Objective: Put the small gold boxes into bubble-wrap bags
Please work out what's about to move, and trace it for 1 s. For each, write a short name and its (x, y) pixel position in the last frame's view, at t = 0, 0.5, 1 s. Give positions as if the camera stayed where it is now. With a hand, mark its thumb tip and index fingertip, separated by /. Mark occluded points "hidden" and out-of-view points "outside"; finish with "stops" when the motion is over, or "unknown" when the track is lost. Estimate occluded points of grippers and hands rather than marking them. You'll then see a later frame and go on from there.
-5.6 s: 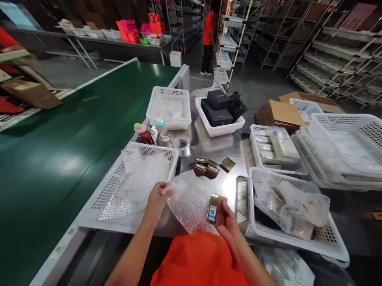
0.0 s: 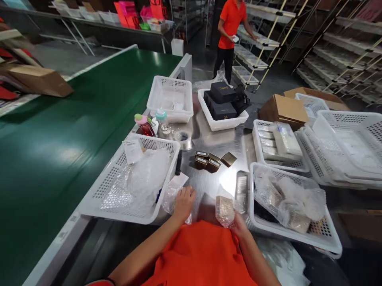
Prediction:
small gold box: (224, 209) (219, 203) (214, 198)
clear bubble-wrap bag: (224, 207) (220, 204) (217, 202)
clear bubble-wrap bag: (176, 200) (171, 205) (189, 190)
left hand: (189, 197)/(195, 192) (182, 210)/(181, 211) (201, 200)/(199, 202)

